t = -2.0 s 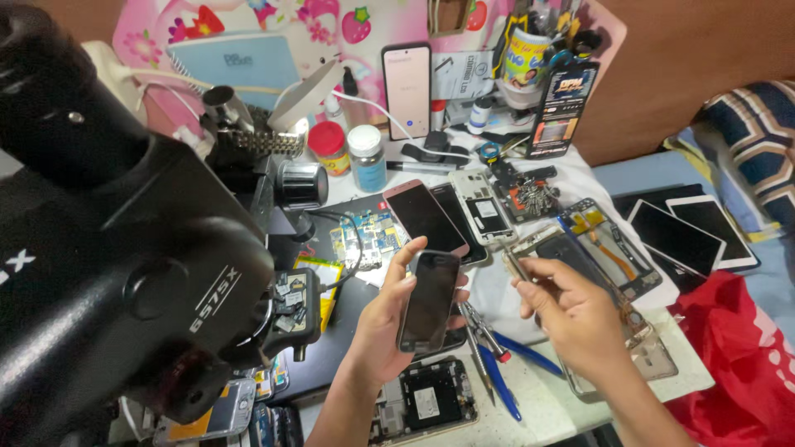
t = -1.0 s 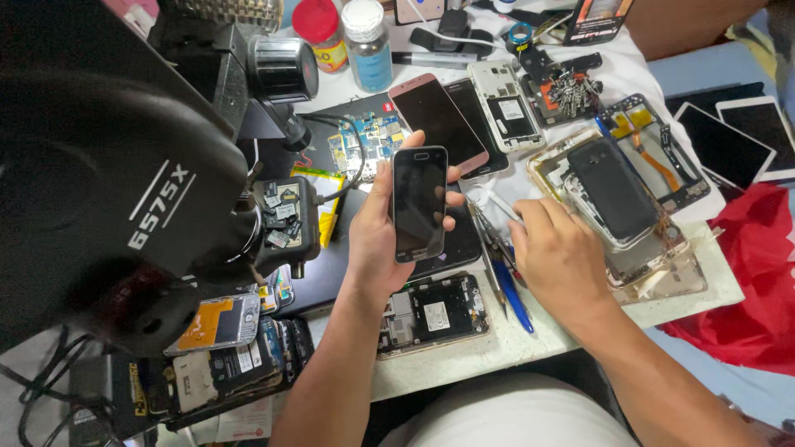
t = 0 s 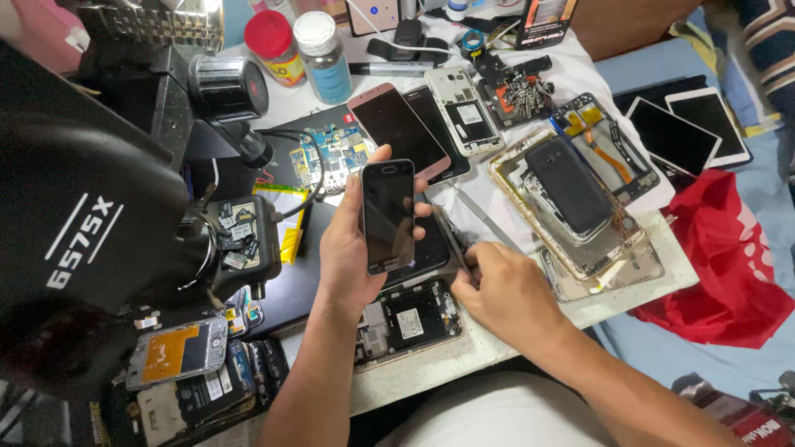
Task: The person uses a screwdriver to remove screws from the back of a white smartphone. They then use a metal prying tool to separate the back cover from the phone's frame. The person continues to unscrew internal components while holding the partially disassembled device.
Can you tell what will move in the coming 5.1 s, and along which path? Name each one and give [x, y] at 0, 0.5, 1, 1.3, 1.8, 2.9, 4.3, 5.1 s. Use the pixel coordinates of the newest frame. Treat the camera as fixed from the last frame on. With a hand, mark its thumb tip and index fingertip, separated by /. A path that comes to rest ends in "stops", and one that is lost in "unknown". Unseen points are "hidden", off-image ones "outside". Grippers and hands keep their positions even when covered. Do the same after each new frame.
black smartphone: [389, 216] [382, 213] [399, 215] stops
silver craft knife for prying: [460, 255] [469, 258] [484, 138] [502, 145] [496, 149] [501, 139] [502, 141] [506, 167]
left hand: [348, 177]/[386, 147] [342, 175]/[382, 147] [358, 169]/[407, 154] [361, 166]/[415, 157] [362, 167]/[417, 162] [365, 168]/[426, 173] [366, 170]/[429, 177] [360, 164]/[424, 167]
right hand: [460, 270]/[474, 263] [461, 273]/[467, 253] [446, 153]/[453, 140] [437, 148]/[434, 137] [433, 156]/[426, 148] [444, 153]/[436, 154] [456, 152]/[444, 153] [442, 166]/[435, 154]

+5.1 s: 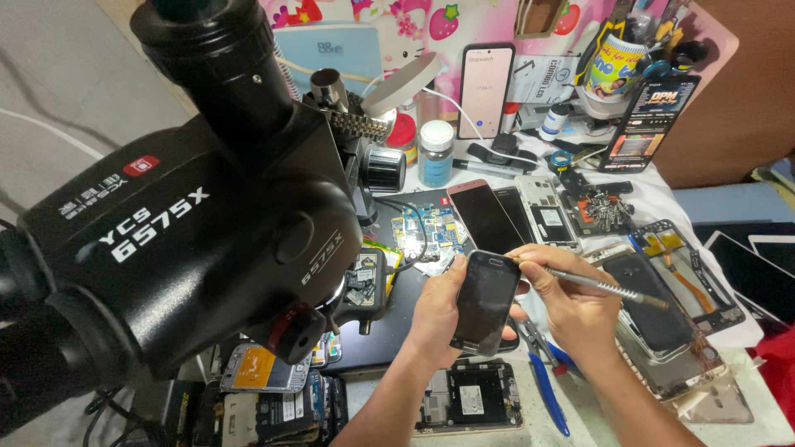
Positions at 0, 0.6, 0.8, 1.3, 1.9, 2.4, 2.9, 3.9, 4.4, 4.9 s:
black smartphone: [484, 304] [489, 307] [490, 308] [491, 310] [490, 308] [486, 306] [484, 304] [523, 339] [527, 330] [521, 363]
silver craft knife for prying: [590, 283] [580, 251] [582, 249] [583, 235] [581, 240] [588, 255] [578, 235] [630, 228] [749, 238] [568, 328]
left hand: [456, 252]/[508, 266] [463, 257]/[514, 273] [464, 257]/[516, 274] [466, 259]/[518, 277] [466, 256]/[517, 273] [462, 254]/[515, 269] [457, 251]/[510, 264] [536, 328]/[543, 317] [538, 315]/[546, 302] [535, 355]/[533, 330]
right hand: [529, 269]/[524, 258] [539, 254]/[526, 255] [539, 252]/[529, 254] [537, 249]/[529, 250] [533, 250]/[525, 252] [528, 257]/[523, 255] [524, 242]/[519, 246] [574, 248]/[570, 258] outside/[759, 246] [548, 344]/[539, 300]

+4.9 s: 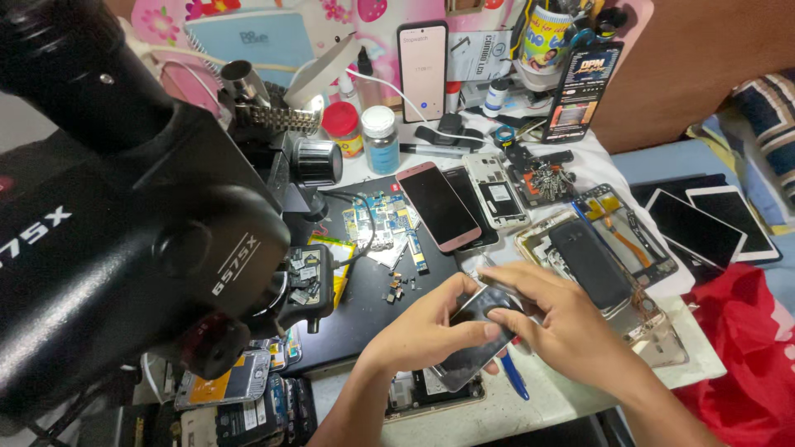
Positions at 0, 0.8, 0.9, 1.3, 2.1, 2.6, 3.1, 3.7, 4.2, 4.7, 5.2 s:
black smartphone: [476, 338] [444, 287] [437, 289] [425, 283] [461, 271] [465, 272] [491, 224] [488, 192] stops
white smartphone without back cover: [496, 191] [487, 181] [488, 179] [495, 165] [433, 280] [432, 280] [424, 277] stops
silver craft knife for prying: [515, 298] [494, 179] [486, 180] [491, 165] [453, 300] [493, 277] [539, 223] [518, 169] [497, 246] [507, 264] [507, 264]
precision screwdriver with red cap: [495, 320] [495, 320] [495, 320] [495, 320] [495, 320] [495, 320] [495, 320] [495, 320] [495, 320] [484, 302] [497, 296]
left hand: [488, 328]/[487, 304] [432, 260]/[433, 253] [431, 260]/[434, 253] [414, 245]/[427, 241] [414, 249]/[428, 222] [412, 250]/[426, 212] [401, 247]/[415, 211] [380, 239]/[432, 226] [381, 235]/[421, 211] stops
right hand: [498, 316]/[487, 275] [484, 202]/[506, 205] [477, 203]/[503, 201] [497, 186]/[509, 185] [449, 309]/[460, 296] [491, 297]/[485, 295] [530, 241]/[532, 244] [519, 182]/[531, 190] [525, 282]/[515, 259] [499, 314]/[504, 303] [527, 305]/[527, 292]

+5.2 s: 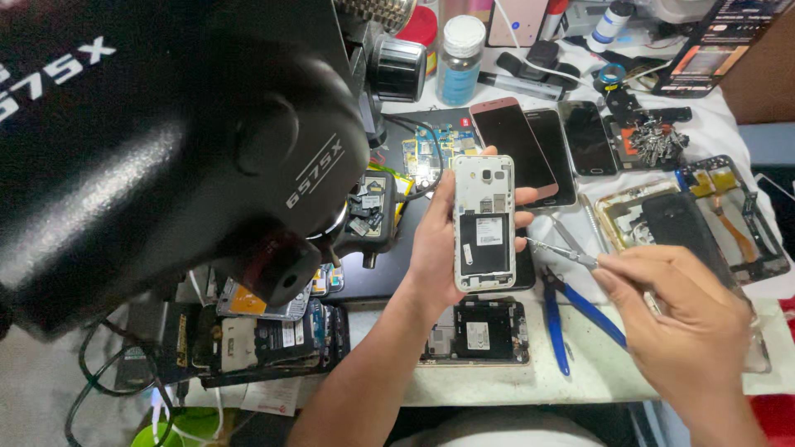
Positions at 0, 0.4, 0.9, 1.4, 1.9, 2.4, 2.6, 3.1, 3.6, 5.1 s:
precision screwdriver with red cap: [589, 262] [576, 288] [579, 296] [578, 286] [577, 280] [579, 279] [578, 277] [577, 278] [578, 273] [577, 280]
left hand: [444, 172]/[492, 150] [445, 172]/[494, 152] [443, 174]/[499, 163] [443, 176]/[501, 170] stops
right hand: [603, 276]/[607, 262] [607, 304]/[609, 286] [570, 303]/[598, 286] [568, 292]/[588, 280] [568, 282]/[582, 271] [570, 286]/[577, 279] [569, 284]/[578, 273] [566, 295]/[570, 262] [568, 286]/[574, 252] [568, 290]/[568, 264]

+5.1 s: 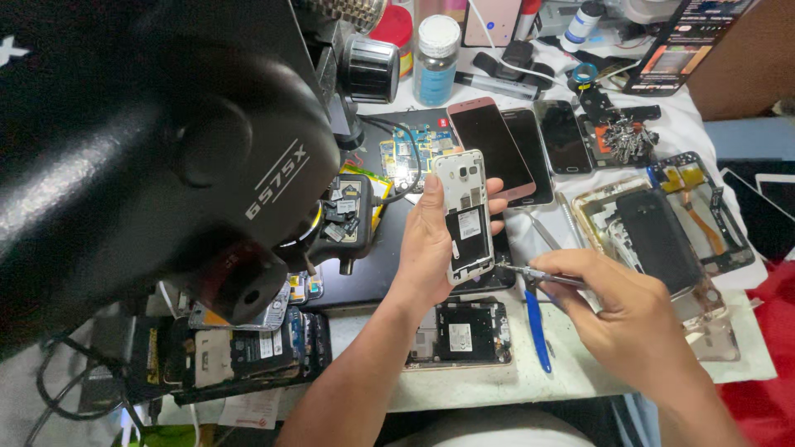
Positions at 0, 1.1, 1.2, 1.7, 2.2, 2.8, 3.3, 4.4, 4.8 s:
precision screwdriver with red cap: [554, 278] [568, 266] [564, 266] [557, 272] [551, 287] [547, 291] stops
right hand: [545, 287]/[545, 262] [567, 279]/[567, 262] [569, 275]/[570, 259] [566, 272]/[563, 264] [549, 297]/[555, 284] [539, 294]/[549, 281] [535, 301]/[540, 271] [535, 300]/[536, 269] [542, 301]/[539, 274]

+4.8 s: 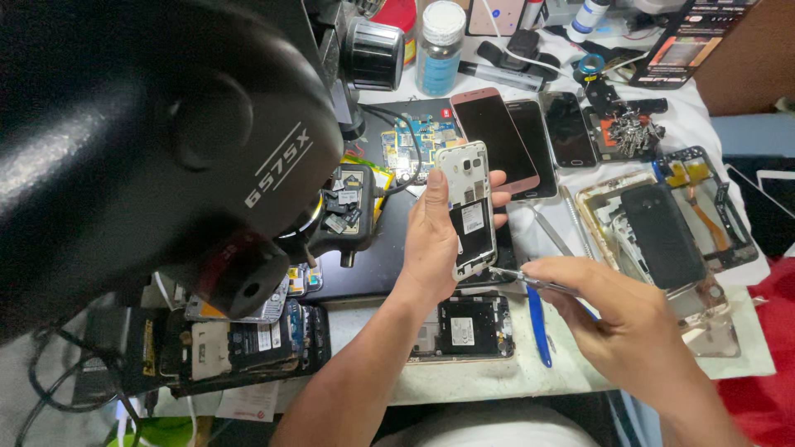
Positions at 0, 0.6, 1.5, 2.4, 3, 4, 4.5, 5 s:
white smartphone without back cover: [467, 210] [468, 211] [488, 234] [484, 228] [463, 213] stops
precision screwdriver with red cap: [548, 284] [564, 272] [604, 231] [605, 234] [536, 294] [523, 296] stops
left hand: [431, 169]/[479, 160] [432, 170]/[481, 164] [495, 208]/[525, 188] [472, 193]/[517, 182] [417, 170]/[483, 165] [426, 178]/[484, 169] stops
right hand: [545, 296]/[542, 268] [562, 285]/[561, 262] [604, 236]/[615, 225] [609, 233]/[616, 223] [533, 301]/[537, 285] [525, 307]/[526, 292] [522, 305]/[538, 300] [519, 304]/[537, 295]

